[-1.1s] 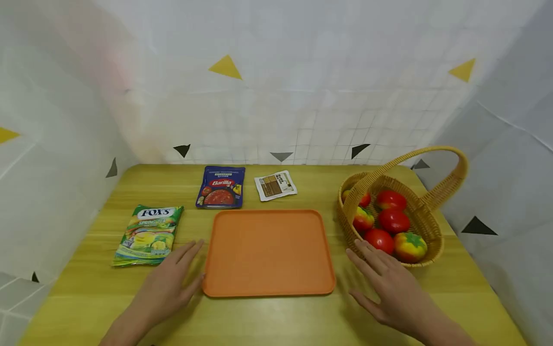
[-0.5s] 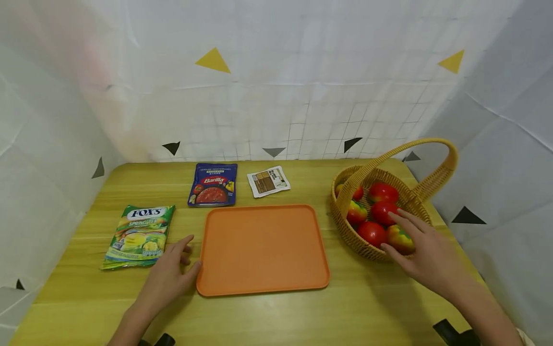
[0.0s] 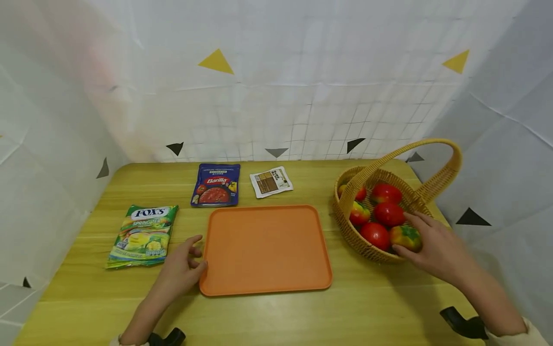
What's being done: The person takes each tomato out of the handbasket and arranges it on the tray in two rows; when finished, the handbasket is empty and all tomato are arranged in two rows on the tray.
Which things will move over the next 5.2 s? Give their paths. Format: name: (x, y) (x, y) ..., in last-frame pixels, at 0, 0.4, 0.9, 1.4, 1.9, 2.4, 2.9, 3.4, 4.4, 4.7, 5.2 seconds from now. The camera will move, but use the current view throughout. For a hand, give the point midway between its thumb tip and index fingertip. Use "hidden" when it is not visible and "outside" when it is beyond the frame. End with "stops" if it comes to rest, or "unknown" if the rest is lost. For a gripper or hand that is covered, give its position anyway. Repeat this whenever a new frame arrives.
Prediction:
yellow-orange tomato with green top: (405, 238) (404, 237) (401, 237) (407, 232) (406, 224) (384, 222) (357, 228) (328, 231) (269, 230) (254, 229) (236, 223)
right hand: (404, 232) (404, 239) (404, 241) (407, 231) (405, 226) (385, 223) (358, 230) (330, 232) (268, 232) (253, 230) (237, 225)

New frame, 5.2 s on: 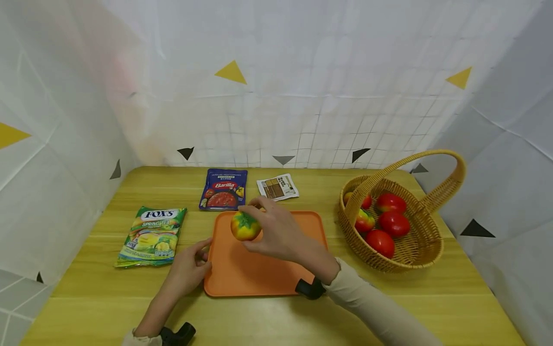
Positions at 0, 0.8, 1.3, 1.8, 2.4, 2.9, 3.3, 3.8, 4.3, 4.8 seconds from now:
yellow-orange tomato with green top: (245, 225) (232, 222) stops
right hand: (246, 227) (233, 223) (232, 224) (232, 222) (233, 218) (240, 217) (254, 224) (282, 230) (308, 233) (331, 230)

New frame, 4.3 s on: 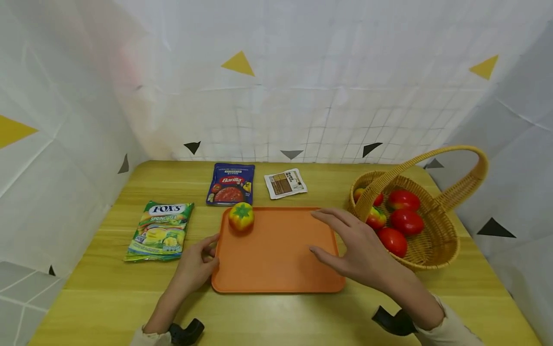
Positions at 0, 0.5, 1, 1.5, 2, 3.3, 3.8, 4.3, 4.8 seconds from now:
yellow tomato with green top: (376, 217) (376, 217) (376, 217) (376, 217) (376, 217) (377, 217) (379, 215) (386, 210) (394, 208)
right hand: (317, 233) (341, 230) (371, 225) (387, 218) (390, 212) (377, 212) (376, 216) (385, 210) (396, 208)

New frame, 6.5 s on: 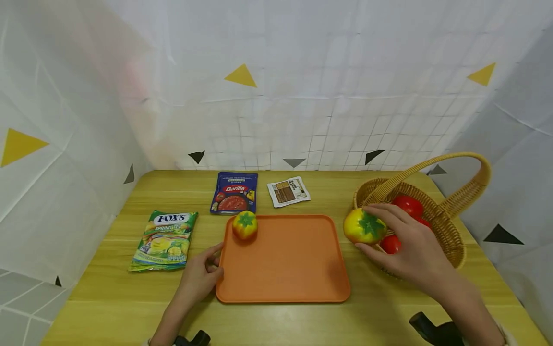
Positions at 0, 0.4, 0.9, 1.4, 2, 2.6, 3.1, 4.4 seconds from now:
yellow tomato with green top: (365, 227) (339, 228) (318, 229) (305, 227) (294, 222) (284, 223) stops
right hand: (366, 230) (341, 231) (319, 232) (305, 229) (295, 223) (284, 225) (281, 227) (291, 228)

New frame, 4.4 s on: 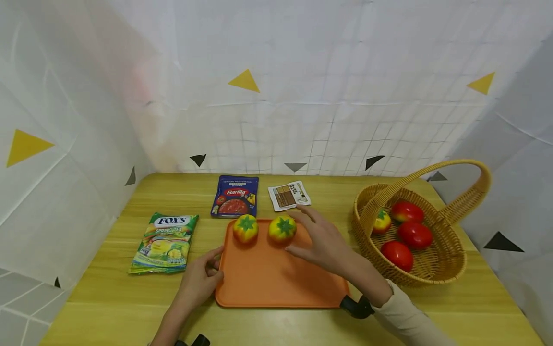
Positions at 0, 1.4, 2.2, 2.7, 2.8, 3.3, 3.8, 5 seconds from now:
red tomato: (397, 256) (397, 256) (397, 256) (397, 256) (397, 256) (397, 256) (396, 251) (401, 239)
right hand: (292, 232) (362, 241) (384, 231) (394, 229) (396, 230) (400, 243) (398, 252) (405, 242)

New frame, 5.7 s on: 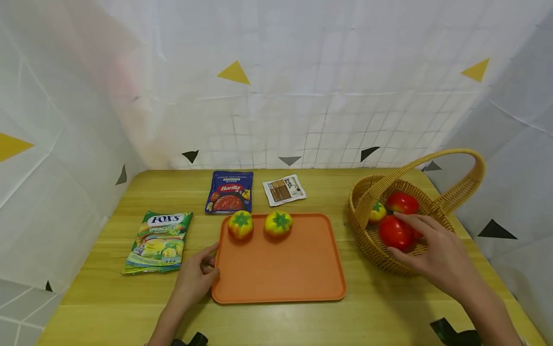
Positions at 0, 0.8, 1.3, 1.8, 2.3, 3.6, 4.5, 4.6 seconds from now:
red tomato: (397, 233) (382, 234) (363, 234) (347, 230) (333, 227) (316, 221) stops
right hand: (397, 234) (383, 236) (366, 237) (350, 231) (335, 229) (319, 219) stops

